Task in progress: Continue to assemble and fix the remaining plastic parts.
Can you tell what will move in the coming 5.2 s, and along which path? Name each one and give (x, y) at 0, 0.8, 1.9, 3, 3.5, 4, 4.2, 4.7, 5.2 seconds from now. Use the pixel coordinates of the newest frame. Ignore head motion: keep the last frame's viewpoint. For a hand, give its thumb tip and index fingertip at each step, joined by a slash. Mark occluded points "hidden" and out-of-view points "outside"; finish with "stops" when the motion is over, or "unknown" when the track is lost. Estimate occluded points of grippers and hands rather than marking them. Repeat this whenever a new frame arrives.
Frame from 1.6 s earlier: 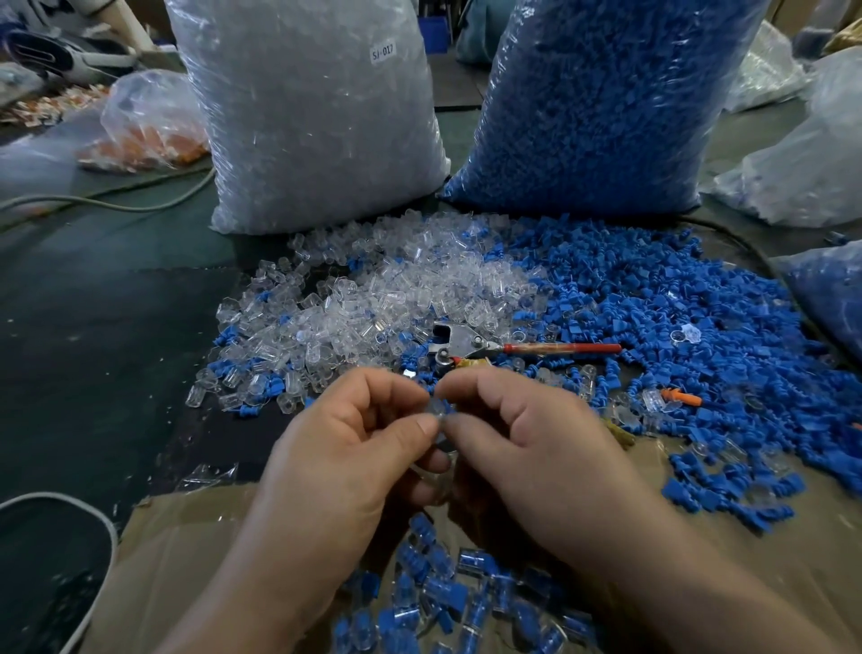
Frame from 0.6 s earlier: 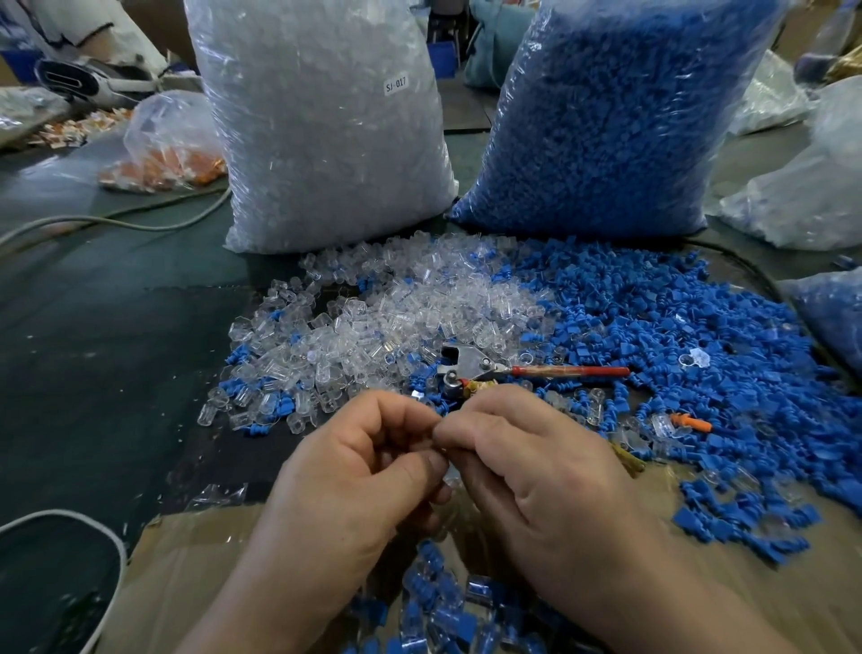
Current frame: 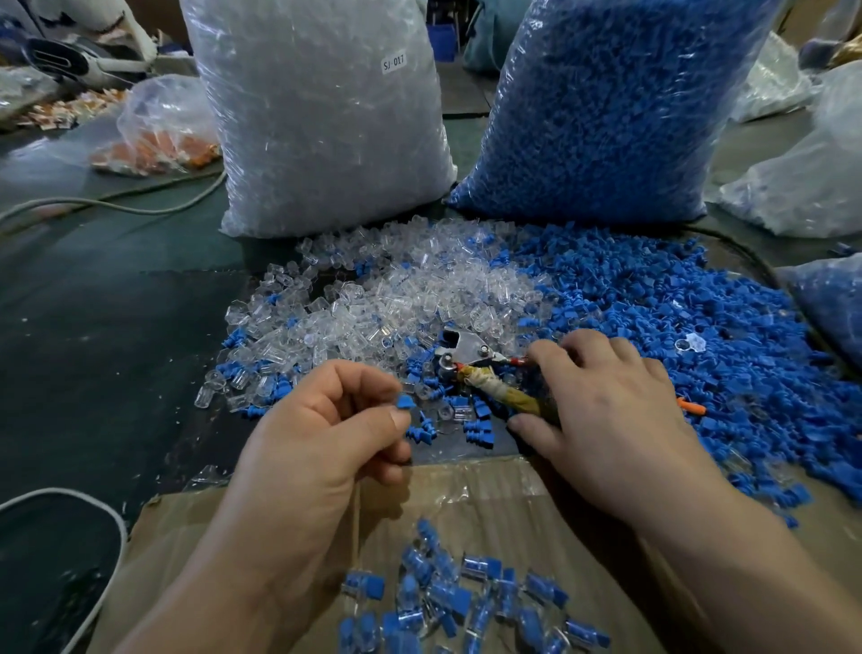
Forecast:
cutting pliers with red and yellow taped handles: (496, 375) (467, 410) (477, 414) (483, 366) stops
small blue and clear plastic piece: (404, 403) (374, 386) (369, 388) (431, 424) hidden hidden hidden hidden hidden
small blue and clear plastic piece: hidden hidden hidden hidden hidden (434, 486) (434, 486) (434, 486) (460, 517)
left hand: (405, 433)/(405, 403) (367, 395)/(376, 378) (359, 404)/(367, 382) (427, 393)/(411, 440) (453, 538)/(450, 510) (428, 438)/(423, 374) (427, 443)/(429, 402) (437, 444)/(440, 417) (460, 521)/(446, 507)
right hand: (497, 408)/(520, 341) (505, 451)/(478, 373) (491, 455)/(478, 395) (427, 427)/(456, 461) (460, 440)/(492, 463) (420, 435)/(438, 409) (425, 428)/(445, 424) (446, 421)/(463, 433) (466, 421)/(475, 432)

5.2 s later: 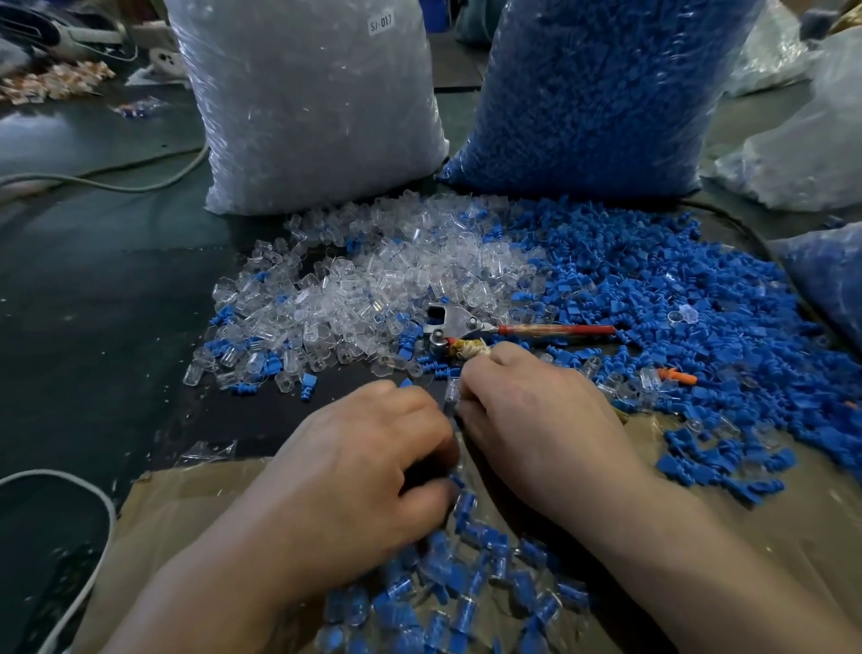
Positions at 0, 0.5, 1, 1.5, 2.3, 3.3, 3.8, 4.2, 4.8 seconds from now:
cutting pliers with red and yellow taped handles: (481, 337) (481, 337) (481, 337) (481, 337) (481, 337) (480, 336) (486, 343) (467, 374) (470, 380)
small blue plastic insert: hidden hidden (491, 347) (479, 363) (428, 379) (413, 382) (395, 366) (378, 354) (380, 360)
small clear plastic shell: hidden hidden (376, 353) (410, 373) hidden hidden hidden hidden hidden
small blue and clear plastic piece: (457, 484) (458, 509) stops
left hand: (457, 488)/(443, 475) (419, 401)/(430, 352) (369, 367)/(392, 335) (401, 389)/(410, 363) (423, 386)/(433, 373) (404, 396)/(412, 377) (393, 382)/(391, 365) (369, 368)/(384, 350) (372, 374)/(387, 351)
right hand: (462, 393)/(471, 403) (453, 387)/(470, 400) (499, 326)/(467, 333) (477, 374)/(454, 348) (433, 407)/(410, 395) (494, 372)/(521, 305) (506, 372)/(510, 321) (486, 406)/(477, 343) (488, 419)/(473, 374)

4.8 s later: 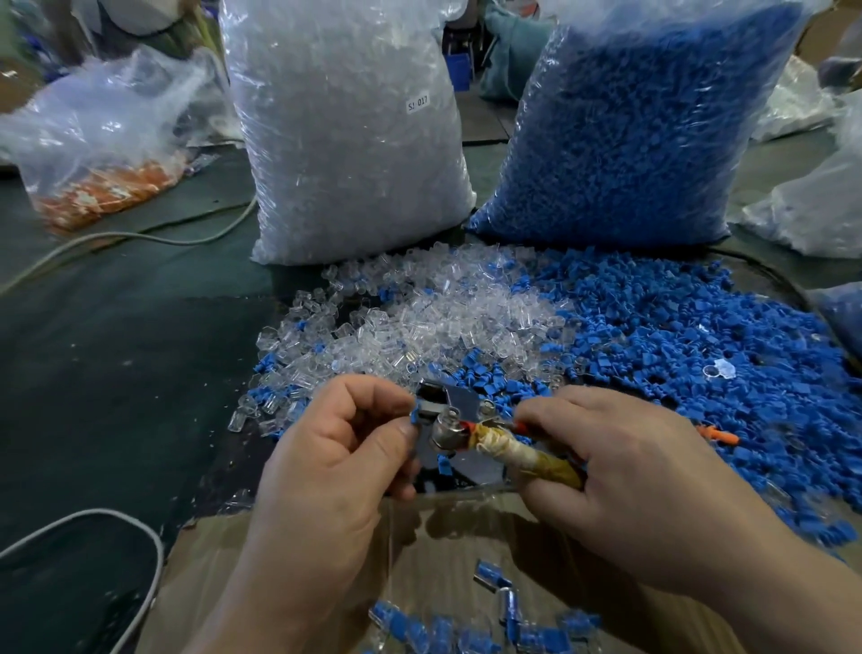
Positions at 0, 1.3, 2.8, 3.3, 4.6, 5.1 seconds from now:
cutting pliers with red and yellow taped handles: (501, 440) (517, 385) (517, 385) (517, 385) (517, 385) (514, 395)
small blue plastic insert: (414, 417) (467, 451) hidden hidden hidden hidden
small blue and clear plastic piece: hidden hidden (395, 420) (423, 419) (468, 439) (447, 429)
left hand: (405, 430)/(420, 410) (456, 437)/(452, 473) (401, 423)/(406, 401) (429, 428)/(432, 402) (476, 449)/(474, 422) (440, 450)/(445, 426)
right hand: (520, 483)/(503, 431) (466, 450)/(478, 481) (485, 416)/(501, 441) (478, 424)/(484, 419) (477, 443)/(461, 438) (514, 431)/(532, 365)

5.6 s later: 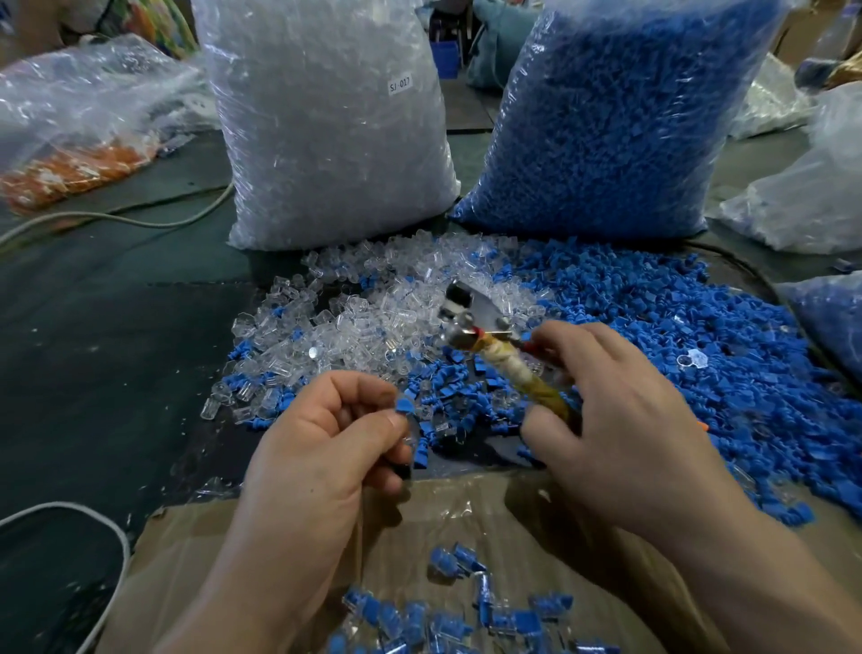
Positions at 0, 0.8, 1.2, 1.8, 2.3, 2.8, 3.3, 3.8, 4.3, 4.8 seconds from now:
cutting pliers with red and yellow taped handles: (508, 351) (482, 425) (501, 415) (496, 378) stops
small blue and clear plastic piece: (404, 405) (397, 402) (380, 394) (445, 439) (442, 428) hidden hidden hidden hidden hidden
small blue and clear plastic piece: hidden hidden hidden hidden hidden hidden hidden hidden (391, 424) (361, 386)
left hand: (393, 421)/(402, 402) (386, 416)/(397, 396) (370, 403)/(376, 382) (439, 441)/(443, 415) (431, 414)/(433, 450) (450, 553)/(455, 515) (314, 424)/(274, 413) (388, 423)/(378, 384) (406, 417)/(405, 410) (359, 397)/(376, 366)
right hand: (522, 411)/(518, 339) (486, 458)/(478, 417) (509, 447)/(505, 392) (458, 442)/(464, 440) (434, 434)/(456, 464) (443, 493)/(464, 494) (432, 463)/(459, 457) (403, 467)/(418, 428) (422, 431)/(429, 436) (421, 425)/(420, 420)

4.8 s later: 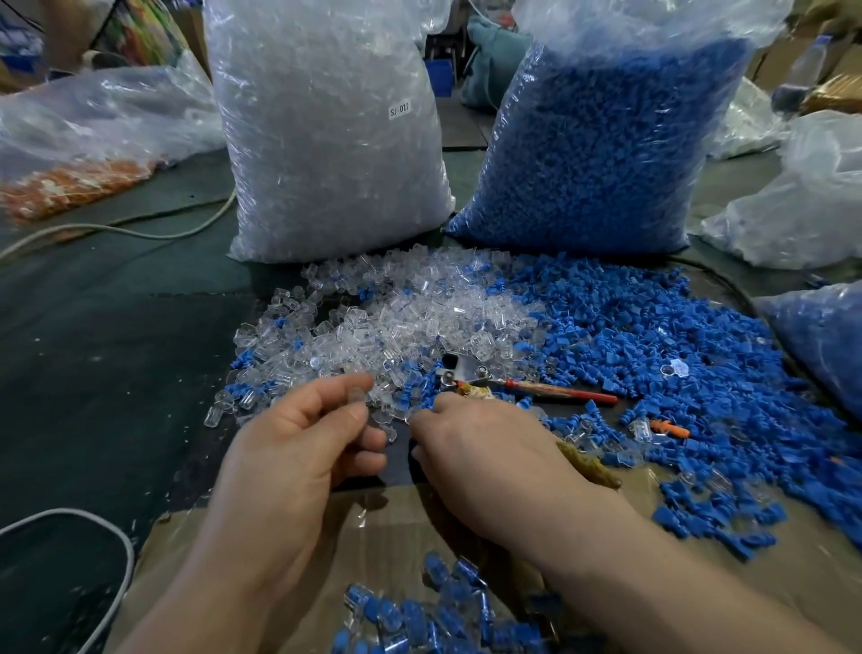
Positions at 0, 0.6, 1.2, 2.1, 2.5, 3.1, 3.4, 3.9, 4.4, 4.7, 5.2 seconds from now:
cutting pliers with red and yellow taped handles: (493, 391) (493, 391) (493, 391) (492, 398) (495, 399) (501, 377) (505, 385) (489, 368) (468, 432) (472, 435) (474, 439)
small blue and clear plastic piece: (358, 398) (429, 416) (435, 429) (417, 430) (403, 422) (393, 414) (390, 412) (390, 413) (387, 414) (391, 413) (395, 414)
left hand: (356, 409)/(372, 378) (424, 425)/(427, 426) (439, 433)/(440, 442) (403, 444)/(410, 423) (393, 434)/(399, 414) (380, 426)/(388, 408) (378, 428)/(385, 407) (374, 424)/(385, 408) (373, 425)/(384, 411) (382, 426)/(391, 413) (381, 426)/(395, 406)
right hand: (416, 436)/(415, 431) (439, 425)/(427, 401) (443, 432)/(425, 424) (490, 436)/(513, 351) (494, 430)/(509, 367) (514, 410)/(503, 376) (492, 430)/(528, 356) (513, 435)/(492, 364) (504, 484)/(454, 395) (497, 482)/(453, 389) (493, 480)/(451, 405)

